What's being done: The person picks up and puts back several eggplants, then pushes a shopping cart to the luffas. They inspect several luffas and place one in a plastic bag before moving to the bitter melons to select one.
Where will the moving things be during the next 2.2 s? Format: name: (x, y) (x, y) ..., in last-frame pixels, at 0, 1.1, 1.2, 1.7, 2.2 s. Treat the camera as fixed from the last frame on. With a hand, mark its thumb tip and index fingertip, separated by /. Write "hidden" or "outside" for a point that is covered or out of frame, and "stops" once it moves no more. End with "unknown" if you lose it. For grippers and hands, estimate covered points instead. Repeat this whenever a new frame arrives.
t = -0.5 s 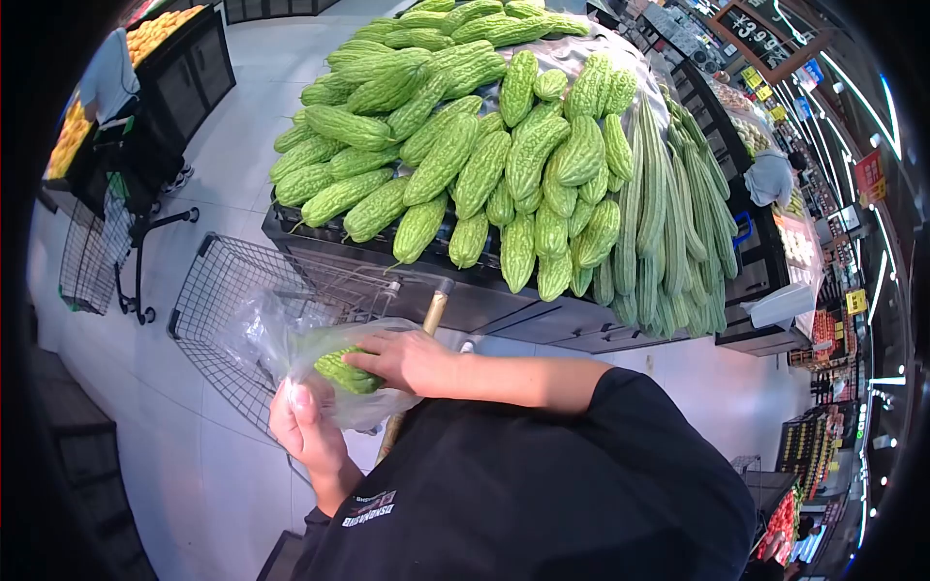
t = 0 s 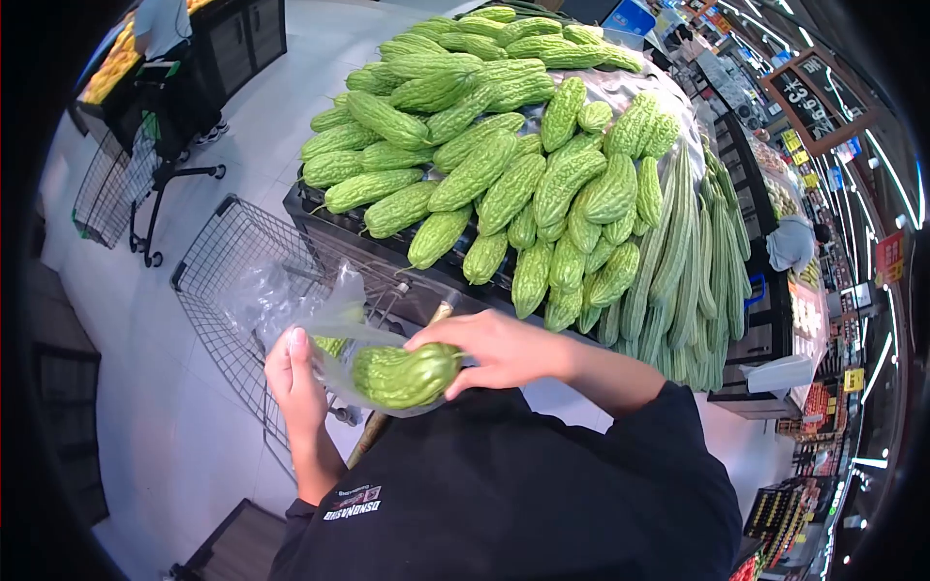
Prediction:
clear plastic bag: (363, 363) (426, 313) (428, 311) (462, 315) (457, 345)
plump green bitter melon: (405, 373) (583, 138) stops
green bitter melon: (334, 338) (391, 287) (404, 281) (376, 326) (412, 303)
left hand: (298, 329)/(313, 353) (344, 293)/(363, 310) (354, 293)/(372, 308) (466, 331)/(456, 348) (451, 369)/(441, 380)
right hand: (449, 395)/(413, 345) (550, 206)/(540, 195) (465, 296)/(451, 307) (389, 321)/(386, 317) (411, 384)/(404, 377)

